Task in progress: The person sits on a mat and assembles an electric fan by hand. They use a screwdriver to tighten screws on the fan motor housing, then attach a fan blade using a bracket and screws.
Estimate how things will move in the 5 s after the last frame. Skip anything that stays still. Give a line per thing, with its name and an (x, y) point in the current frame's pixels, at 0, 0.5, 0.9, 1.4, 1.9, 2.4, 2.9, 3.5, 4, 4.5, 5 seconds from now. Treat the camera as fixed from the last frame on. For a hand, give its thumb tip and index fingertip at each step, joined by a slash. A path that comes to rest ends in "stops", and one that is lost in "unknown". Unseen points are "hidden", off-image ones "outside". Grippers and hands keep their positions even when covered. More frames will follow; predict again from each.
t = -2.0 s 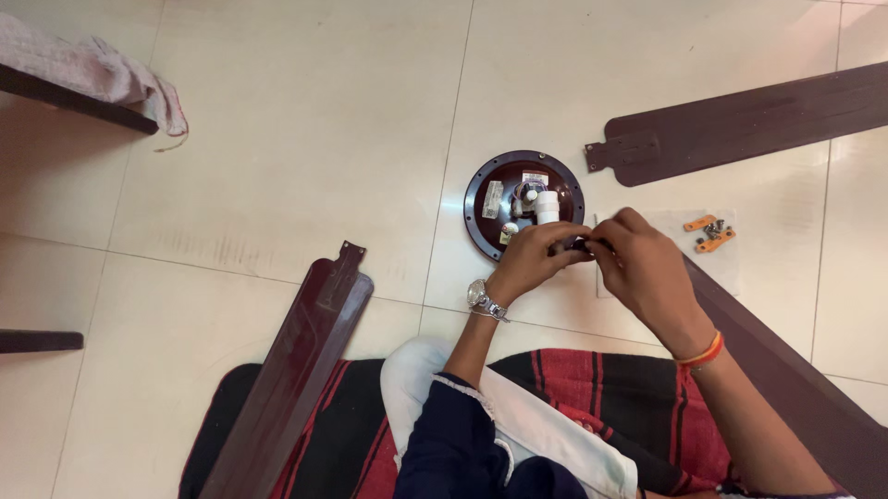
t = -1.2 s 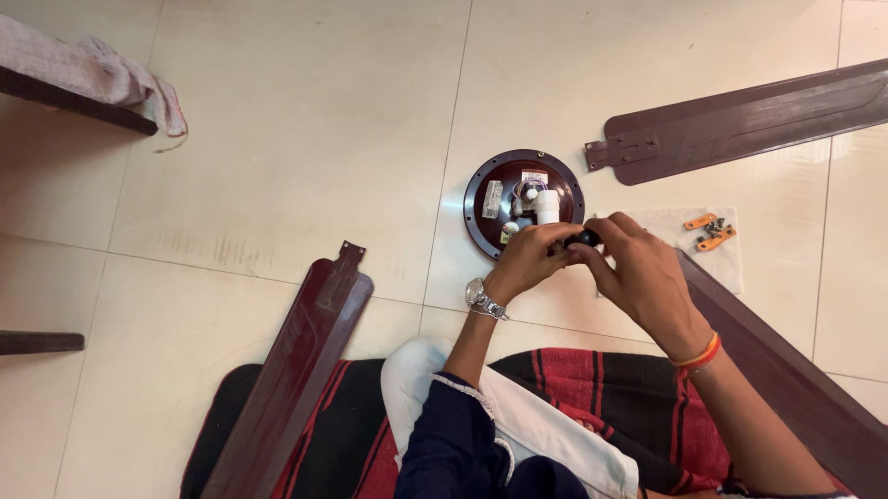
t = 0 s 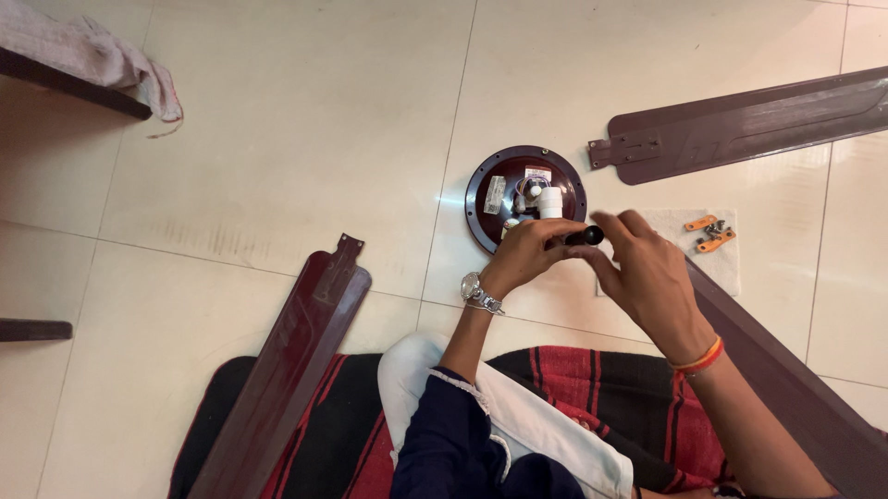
right hand: (584, 252)/(592, 218) (578, 245)/(589, 227) (582, 247)/(587, 230) (596, 248)/(585, 226) (594, 254)/(574, 244) (585, 265)/(578, 224) (599, 246)/(595, 228) (589, 250)/(592, 230) (586, 242)/(597, 224) (580, 248)/(595, 232) (579, 245)/(590, 224)

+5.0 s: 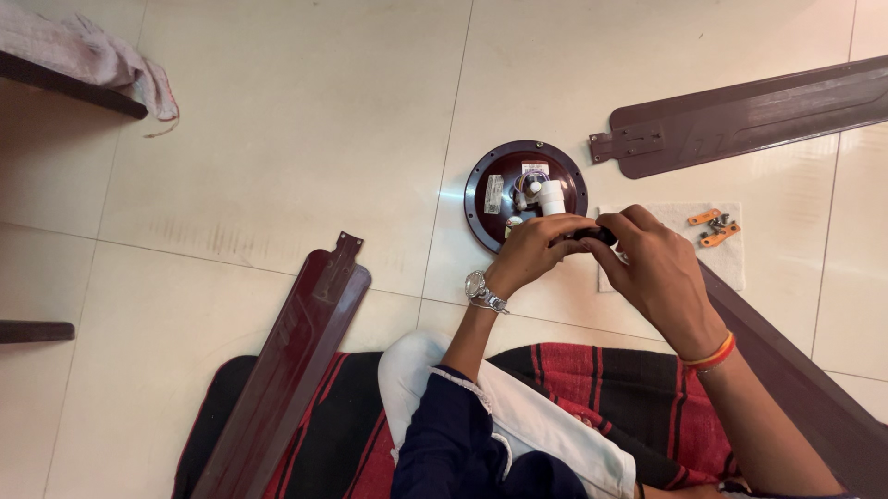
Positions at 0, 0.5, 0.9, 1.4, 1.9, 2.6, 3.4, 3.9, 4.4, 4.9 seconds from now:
right hand: (584, 241)/(596, 219) (582, 244)/(593, 225) (585, 249)/(594, 225) (593, 247)/(598, 224) (587, 242)/(598, 225) (584, 250)/(587, 218) (585, 252)/(593, 213) (589, 238)/(604, 227) (603, 250)/(573, 223) (602, 251)/(582, 222)

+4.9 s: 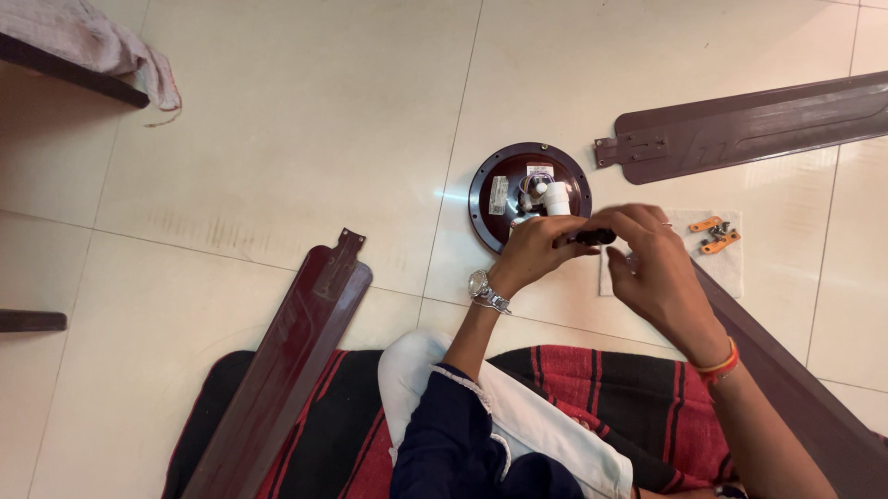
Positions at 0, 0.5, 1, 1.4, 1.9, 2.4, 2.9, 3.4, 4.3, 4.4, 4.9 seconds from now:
right hand: (607, 254)/(588, 225) (603, 258)/(601, 220) (586, 257)/(613, 213) (600, 247)/(636, 196) (599, 245)/(613, 213) (600, 243)/(604, 215) (623, 249)/(598, 222) (610, 254)/(602, 220) (597, 248)/(598, 220) (602, 242)/(610, 216) (606, 237)/(603, 211)

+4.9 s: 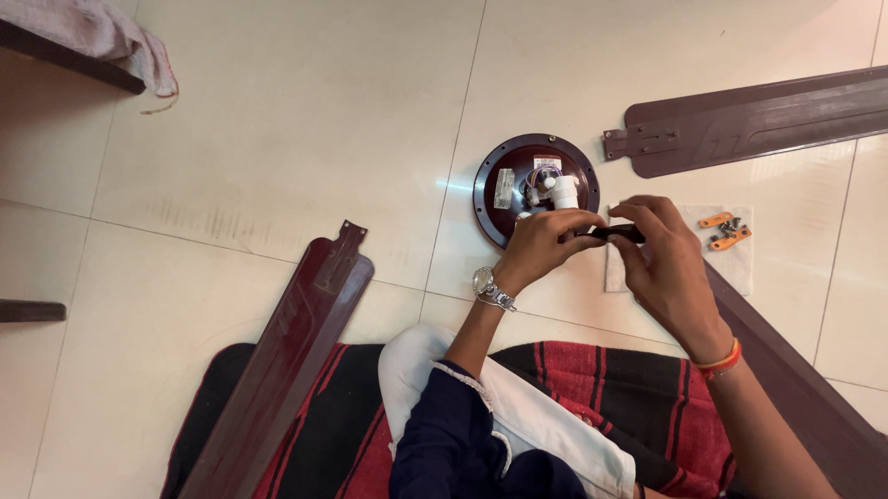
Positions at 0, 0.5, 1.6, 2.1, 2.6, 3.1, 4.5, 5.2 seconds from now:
black-handled screwdriver: (612, 231) (606, 230) (604, 227) (606, 225) (603, 226) (597, 225) (592, 300) (597, 301)
left hand: (600, 244)/(602, 225) (601, 248)/(606, 220) (588, 235)/(604, 210) (590, 237)/(607, 215) (592, 236)/(604, 211) (582, 234)/(605, 213) (585, 241)/(575, 242) (583, 235)/(567, 250)
right hand: (615, 235)/(613, 207) (605, 239)/(626, 210) (606, 238)/(602, 212) (608, 233)/(618, 209) (599, 234)/(619, 209) (596, 237)/(605, 210) (580, 327)/(565, 306) (584, 330)/(570, 310)

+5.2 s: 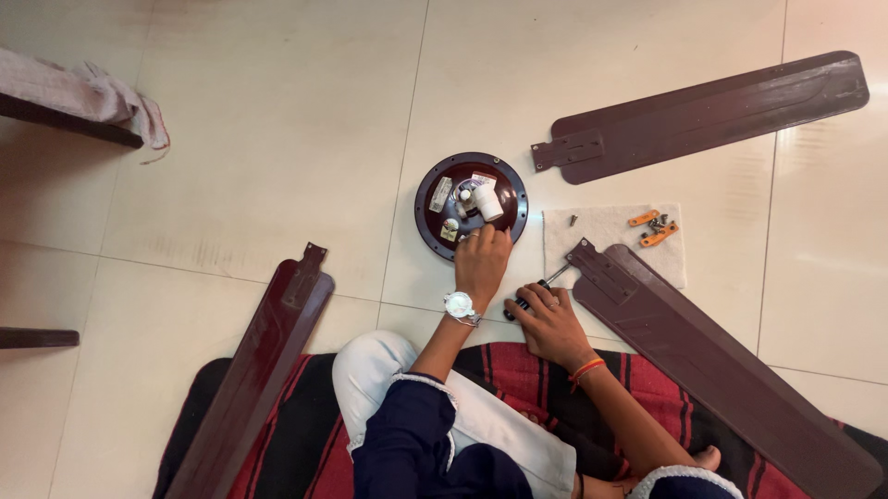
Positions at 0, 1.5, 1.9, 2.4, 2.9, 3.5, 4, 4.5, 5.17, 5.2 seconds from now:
black-handled screwdriver: (533, 292) (542, 283) (538, 287) (532, 292) (531, 292) (532, 294) (531, 293) (544, 243) (503, 233) (503, 233)
round maroon fan motor housing: (470, 207) (468, 207) (468, 207) (467, 208) (470, 209) (476, 209) (481, 209) (483, 206) (492, 204) (491, 204)
left hand: (509, 232)/(497, 247) (529, 236)/(525, 225) (576, 229)/(577, 214) (500, 216)/(498, 188) (491, 232)/(475, 226) (507, 249)/(429, 200) (488, 257)/(441, 201) (495, 246)/(441, 199) stops
right hand: (524, 321)/(508, 302) (524, 320)/(518, 305) (525, 327)/(511, 305) (522, 321)/(508, 301) (522, 322)/(507, 301) (523, 324)/(509, 303) (524, 323)/(507, 302) (549, 254)/(549, 237) (511, 233)/(506, 211) (510, 233)/(505, 211)

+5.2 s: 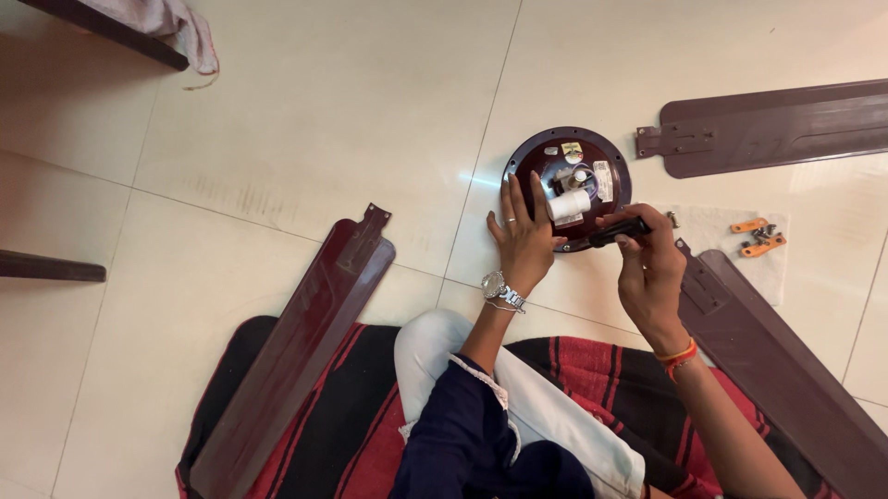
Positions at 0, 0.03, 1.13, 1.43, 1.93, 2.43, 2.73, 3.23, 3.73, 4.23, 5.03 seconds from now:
black-handled screwdriver: (616, 231) (616, 232) (606, 230) (597, 231) (592, 236) (587, 242) (582, 243) (581, 239) (581, 259) (585, 248) (611, 228)
left hand: (566, 238)/(533, 175) (567, 238)/(533, 175) (575, 232)/(528, 175) (575, 227)/(531, 174) (580, 233)/(529, 182) (577, 238)/(527, 182) (575, 237)/(527, 182) (575, 235)/(525, 185) (577, 240)/(525, 187) (566, 241)/(522, 188) (593, 245)/(588, 227)
right hand: (623, 233)/(625, 208) (623, 232)/(624, 207) (614, 231)/(608, 212) (595, 237)/(605, 213) (593, 232)/(616, 230) (588, 246)/(592, 234) (588, 237)/(595, 235) (584, 244)/(584, 227) (604, 274)/(571, 270) (581, 258)/(598, 241) (599, 241)/(609, 220)

